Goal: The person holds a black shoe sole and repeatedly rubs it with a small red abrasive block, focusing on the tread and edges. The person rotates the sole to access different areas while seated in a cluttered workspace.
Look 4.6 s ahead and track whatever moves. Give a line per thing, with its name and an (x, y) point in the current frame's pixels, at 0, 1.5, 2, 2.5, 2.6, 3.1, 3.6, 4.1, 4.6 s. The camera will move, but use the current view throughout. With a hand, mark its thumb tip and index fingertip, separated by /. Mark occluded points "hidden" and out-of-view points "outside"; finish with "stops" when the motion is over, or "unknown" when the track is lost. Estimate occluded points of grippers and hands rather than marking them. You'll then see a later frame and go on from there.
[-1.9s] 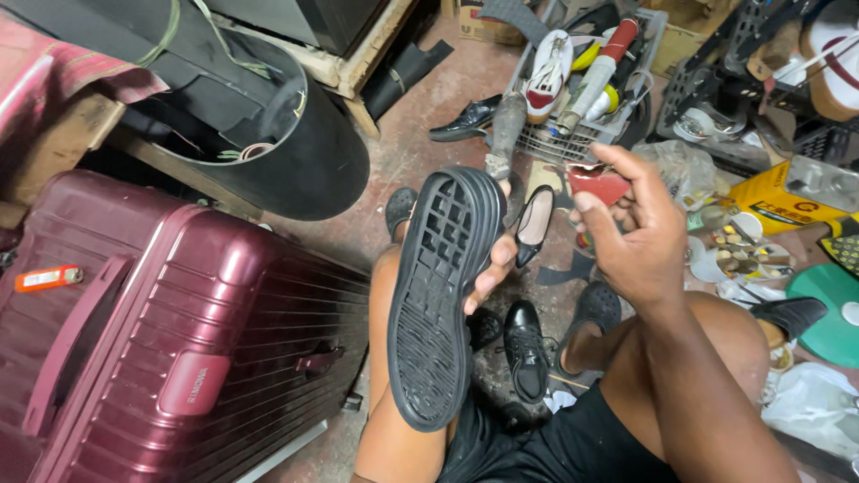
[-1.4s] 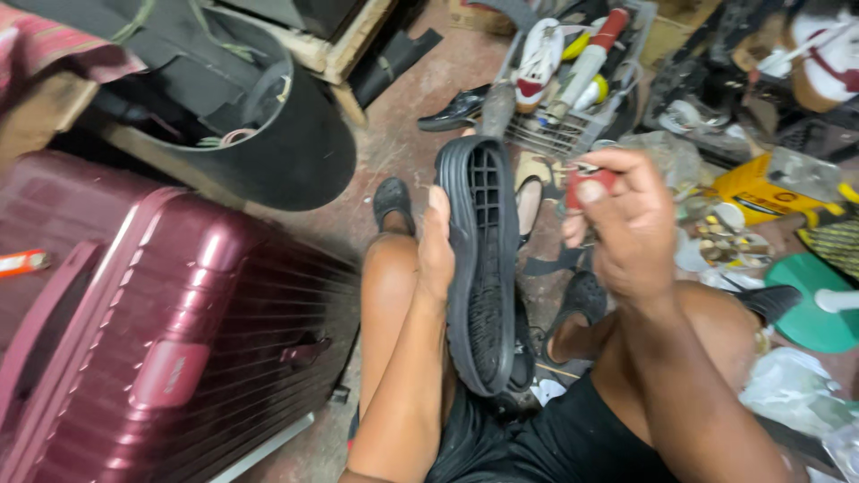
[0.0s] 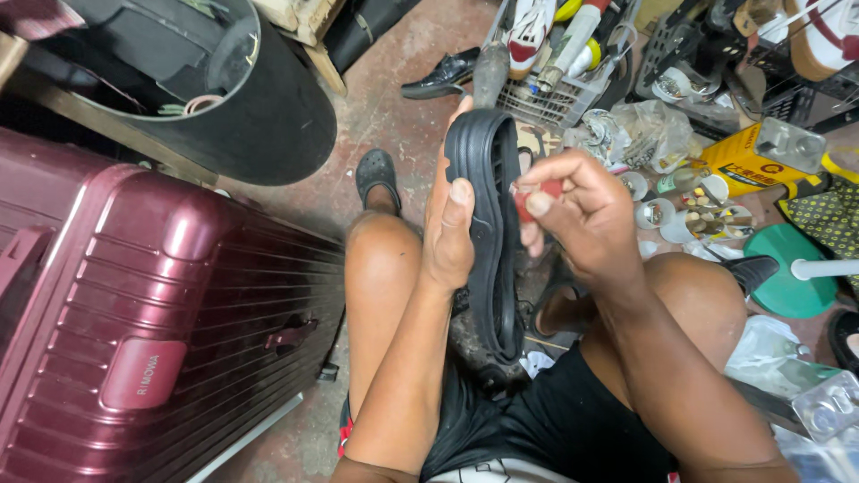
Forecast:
black rubber shoe sole: (491, 231) (497, 242) (502, 245) (498, 241) (495, 240) (491, 245) (490, 236) (495, 238) (489, 224)
small red abrasive block: (537, 197) (523, 215) (528, 197) (521, 193) (523, 215) (512, 196) (512, 208) (519, 205) (515, 189)
left hand: (458, 185)/(457, 111) (467, 182)/(477, 123) (462, 180)/(513, 160) (464, 191)/(481, 131) (459, 192)/(490, 152) (442, 184)/(500, 180) (446, 185)/(501, 200) (461, 191)/(477, 130) (442, 188)/(466, 119)
right hand: (539, 198)/(534, 183) (503, 216)/(505, 206) (518, 202)/(518, 191) (514, 201)/(515, 186) (500, 209)/(500, 197) (503, 203)/(504, 190) (498, 213)/(496, 203) (502, 208)/(499, 199) (504, 202)/(502, 180)

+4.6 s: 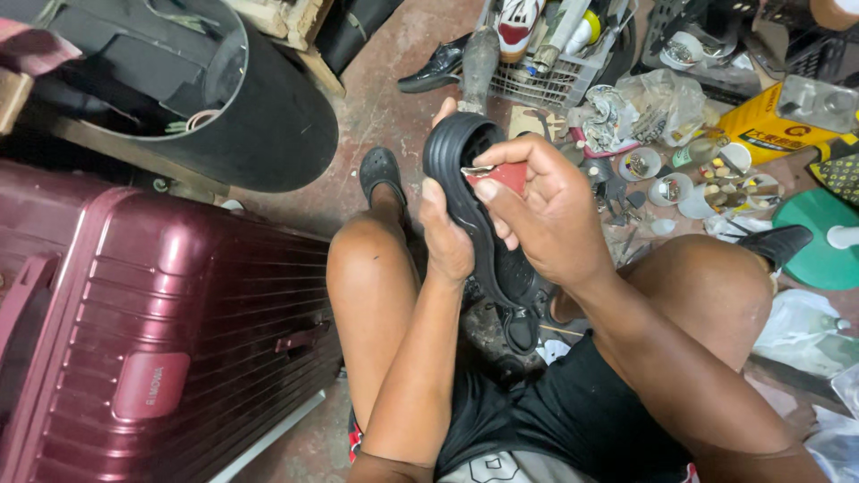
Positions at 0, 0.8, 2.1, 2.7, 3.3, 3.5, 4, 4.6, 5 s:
black rubber shoe sole: (478, 215) (469, 189) (461, 187) (450, 179) (450, 200) (460, 207) (490, 244) (489, 239) (484, 238)
small red abrasive block: (499, 177) (505, 176) (511, 195) (502, 195) (509, 182) (496, 177) (506, 176) (493, 191) (486, 172)
left hand: (423, 184)/(448, 112) (433, 191)/(423, 110) (442, 186)/(408, 121) (438, 188)/(408, 116) (382, 176)/(388, 115) (389, 167)/(406, 116) (435, 163)/(483, 141) (431, 166)/(498, 158) (433, 168)/(476, 132)
right hand: (488, 191)/(486, 169) (492, 183)/(490, 170) (484, 193)/(488, 187) (480, 193)/(479, 188) (493, 183)/(492, 171) (484, 183)/(479, 168) (485, 179)/(480, 169) (483, 192)/(470, 184) (489, 191)/(471, 184)

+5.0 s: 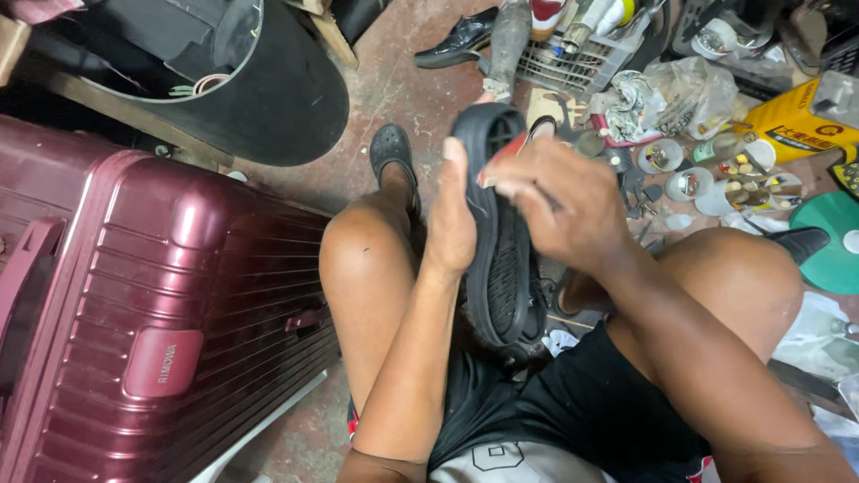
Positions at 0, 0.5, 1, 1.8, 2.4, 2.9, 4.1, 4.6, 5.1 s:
black rubber shoe sole: (497, 225) (492, 227) (494, 230) (494, 213) (505, 220) (506, 217) (488, 202) (502, 239) (509, 234)
small red abrasive block: (505, 156) (513, 113) (502, 176) (522, 135) (524, 133) (543, 115) (546, 144) (521, 178) (552, 129)
left hand: (446, 150)/(492, 112) (454, 152)/(498, 116) (452, 150)/(506, 121) (457, 153)/(472, 103) (470, 155)/(493, 112) (472, 156)/(493, 109) (442, 153)/(450, 98) (454, 151)/(512, 147) (466, 156)/(514, 136)
right hand: (507, 175)/(488, 168) (518, 148)/(511, 136) (497, 190)/(490, 177) (518, 161)/(509, 148) (531, 140)/(512, 131) (536, 131)/(529, 120) (533, 166)/(538, 138) (505, 183)/(502, 166) (533, 135)/(544, 108)

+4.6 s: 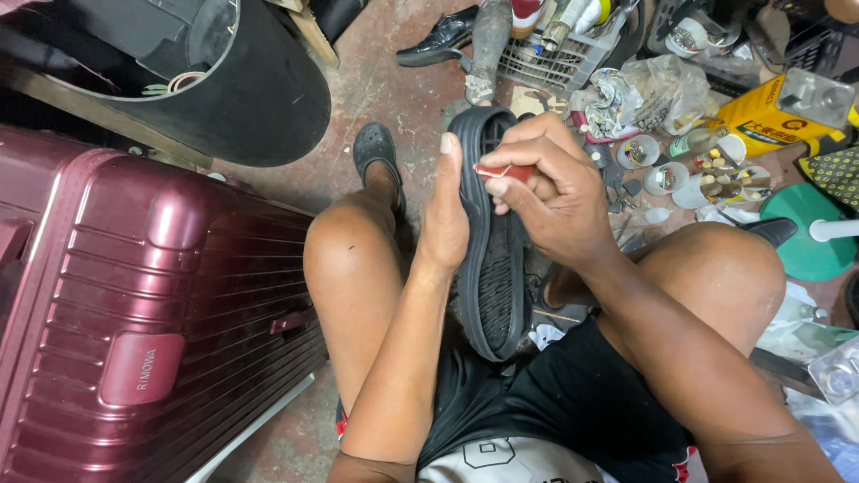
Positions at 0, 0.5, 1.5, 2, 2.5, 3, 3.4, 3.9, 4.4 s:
black rubber shoe sole: (490, 233) (497, 228) (500, 209) (505, 231) (504, 223) (506, 221) (493, 241) (481, 217) (487, 204)
small red abrasive block: (507, 172) (538, 121) (550, 184) (564, 185) (568, 183) (556, 191) (582, 182) (549, 195) (542, 195)
left hand: (440, 145)/(498, 141) (453, 150)/(500, 130) (480, 150)/(479, 105) (491, 152)/(507, 121) (488, 154)/(496, 115) (503, 156)/(501, 113) (452, 141)/(510, 124) (434, 145)/(470, 111) (464, 148)/(471, 100)
right hand: (492, 177)/(489, 160) (519, 127)/(529, 100) (520, 173)/(526, 166) (540, 173)/(543, 163) (529, 181)/(532, 173) (537, 183)/(546, 171) (551, 180)/(563, 183) (509, 196)/(498, 186) (503, 195)/(506, 191)

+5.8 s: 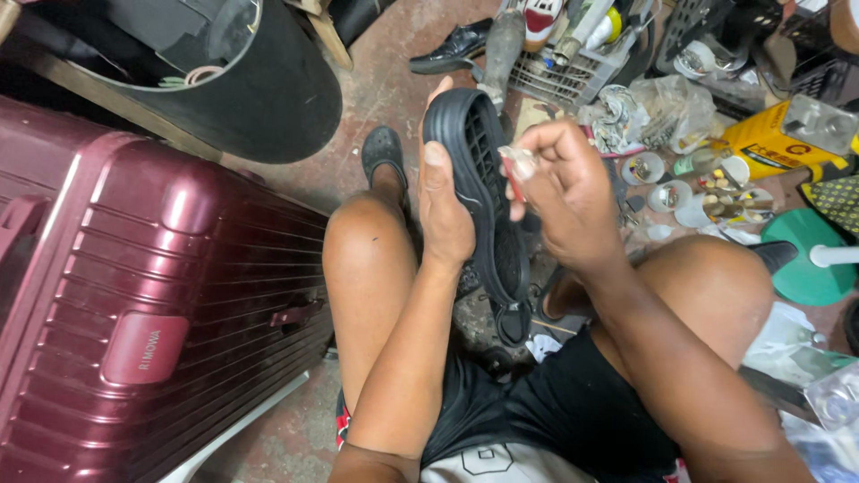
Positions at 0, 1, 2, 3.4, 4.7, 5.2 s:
black rubber shoe sole: (481, 199) (460, 179) (468, 187) (438, 207) (509, 152) (512, 135)
small red abrasive block: (517, 169) (484, 184) (500, 169) (545, 165) (595, 186) (589, 222)
left hand: (425, 143)/(445, 87) (408, 142)/(415, 84) (397, 131)/(437, 99) (327, 133)/(393, 93) (389, 351)/(399, 349) (419, 240)/(427, 228)
right hand: (520, 158)/(520, 149) (490, 174)/(491, 176) (501, 182)/(503, 161) (544, 181)/(548, 152) (537, 191)/(563, 185) (553, 205)/(575, 200)

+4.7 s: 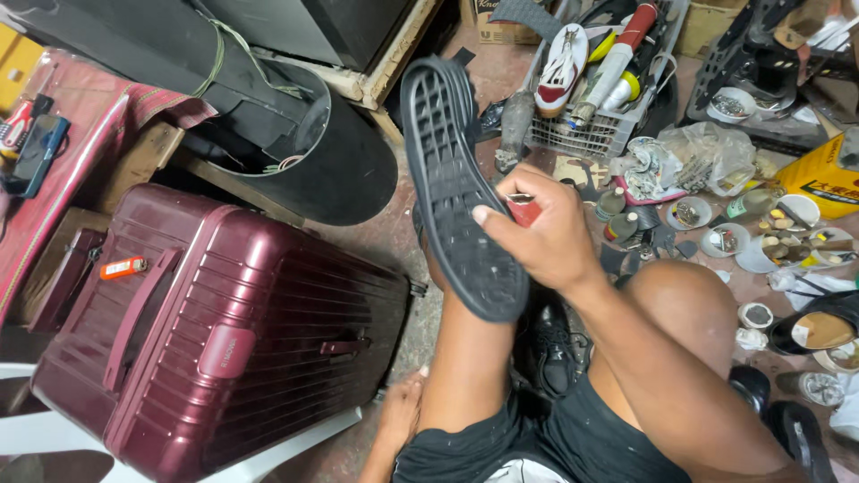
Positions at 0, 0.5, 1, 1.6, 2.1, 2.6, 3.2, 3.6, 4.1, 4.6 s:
black rubber shoe sole: (459, 190) (448, 178) (447, 207) (487, 233) (509, 240) (519, 259) (509, 251) (511, 261) (475, 207) (475, 215)
small red abrasive block: (522, 209) (509, 232) (534, 209) (527, 216) (552, 211) (557, 222) (547, 221) (542, 226) (513, 208) (515, 214)
left hand: (419, 368)/(431, 371) (404, 250)/(412, 244) (428, 180)/(436, 203) (488, 223)/(472, 246) (472, 205)/(461, 208) (471, 213)/(464, 228) (463, 201)/(459, 208) (441, 208)/(435, 223) (455, 197)/(461, 194) (419, 200)/(428, 206)
right hand: (481, 215)/(501, 210) (485, 222)/(494, 216) (499, 209)/(504, 204) (509, 185)/(494, 171) (548, 168)/(522, 162) (554, 166)/(525, 170) (539, 178)/(510, 180) (527, 187)/(506, 189) (478, 221)/(487, 159) (478, 229)/(489, 163)

